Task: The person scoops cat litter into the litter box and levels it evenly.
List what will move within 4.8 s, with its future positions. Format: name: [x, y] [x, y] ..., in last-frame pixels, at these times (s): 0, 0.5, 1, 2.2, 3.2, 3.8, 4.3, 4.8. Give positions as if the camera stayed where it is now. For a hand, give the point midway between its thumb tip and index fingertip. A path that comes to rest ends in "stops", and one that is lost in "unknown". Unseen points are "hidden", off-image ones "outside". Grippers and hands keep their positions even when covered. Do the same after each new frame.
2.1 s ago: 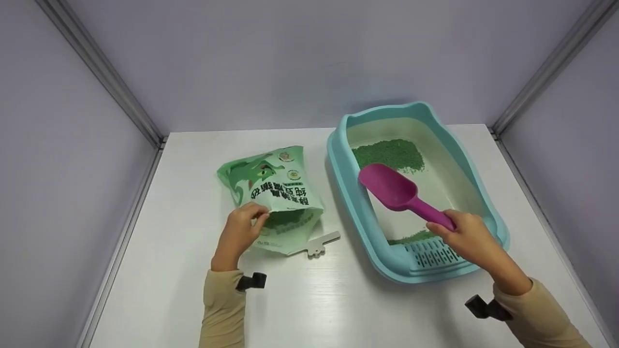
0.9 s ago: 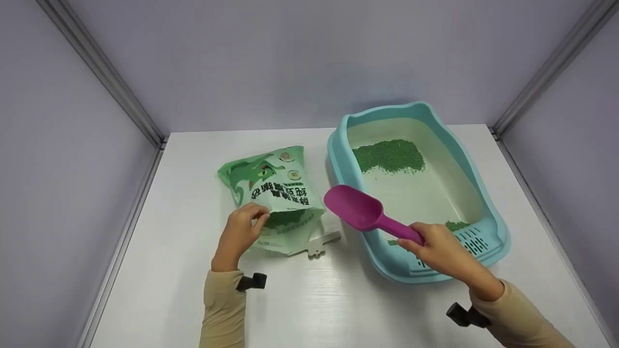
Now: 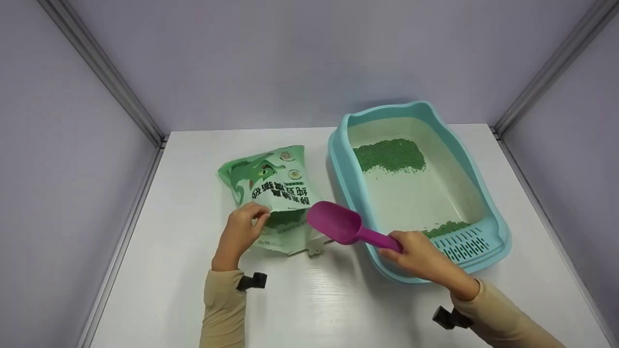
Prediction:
magenta plastic scoop: [348, 228] [340, 231] [331, 236] [319, 236] [299, 224] [289, 223] [290, 223] [294, 227]
right hand: [385, 249] [378, 253] [365, 255] [342, 251] [312, 240] [299, 238] [300, 234] [309, 243]

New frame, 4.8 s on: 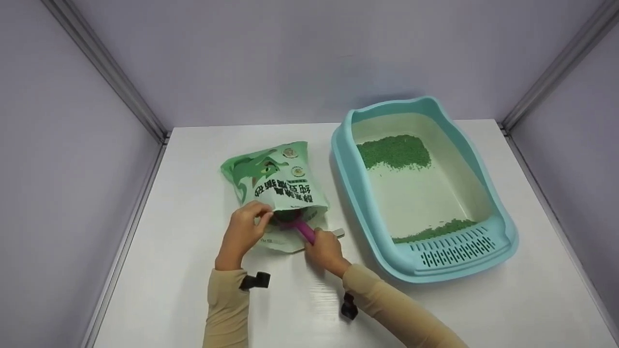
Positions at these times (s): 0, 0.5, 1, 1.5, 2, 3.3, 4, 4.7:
magenta plastic scoop: [297, 224] [300, 228] [308, 239] [313, 241] [313, 246] [331, 239] [356, 217] [384, 203]
right hand: [312, 241] [316, 246] [335, 266] [342, 268] [350, 273] [375, 269] [399, 255] [419, 241]

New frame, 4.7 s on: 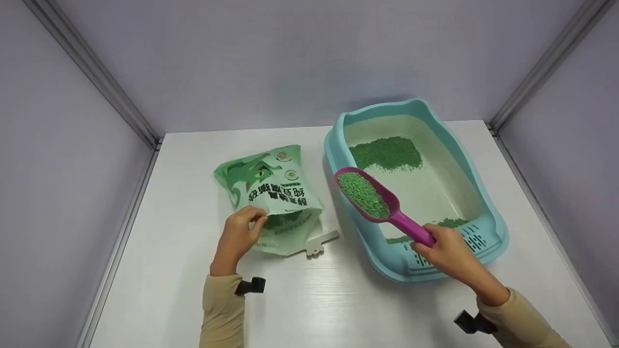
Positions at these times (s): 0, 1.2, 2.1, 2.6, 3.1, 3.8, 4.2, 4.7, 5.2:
magenta plastic scoop: [377, 204] [424, 187] [439, 179] [444, 177] [444, 177] [442, 174] [439, 174] [441, 176] [448, 189]
right hand: [412, 240] [452, 223] [461, 212] [464, 209] [459, 203] [454, 194] [451, 190] [452, 190] [463, 201]

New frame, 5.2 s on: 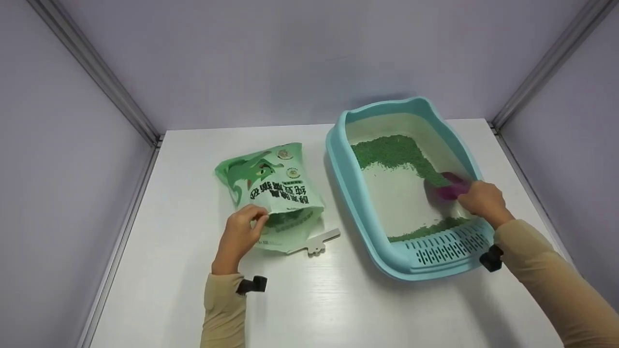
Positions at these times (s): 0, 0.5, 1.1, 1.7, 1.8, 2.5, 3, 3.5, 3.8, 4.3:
magenta plastic scoop: [451, 188] [463, 200] [461, 197] [458, 194] [458, 194] [463, 204] [452, 199] [436, 196] [431, 197] [421, 200]

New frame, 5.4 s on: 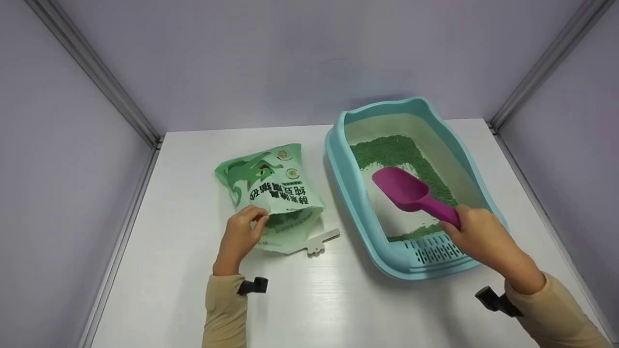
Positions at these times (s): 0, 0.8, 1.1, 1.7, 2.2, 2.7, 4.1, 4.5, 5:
magenta plastic scoop: [411, 194] [389, 205] [376, 212] [353, 227] [337, 235] [316, 242] [290, 234] [282, 228] [280, 227]
right hand: [449, 223] [428, 234] [415, 238] [391, 249] [374, 253] [349, 255] [313, 248] [300, 244] [295, 242]

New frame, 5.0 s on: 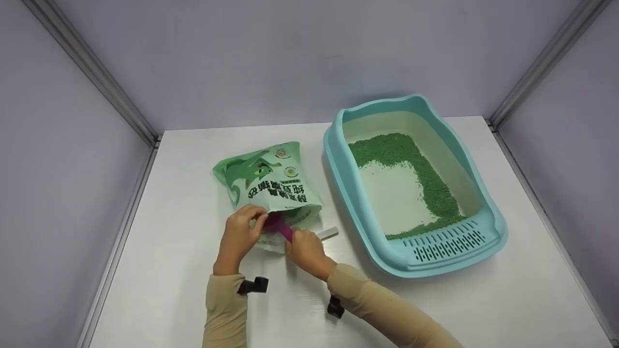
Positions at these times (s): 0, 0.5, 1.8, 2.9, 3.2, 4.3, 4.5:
magenta plastic scoop: [279, 225] [284, 229] [338, 241] [409, 183] [416, 177] [427, 176] [428, 176]
right hand: [293, 240] [303, 247] [381, 269] [438, 213] [445, 205] [446, 192] [445, 188]

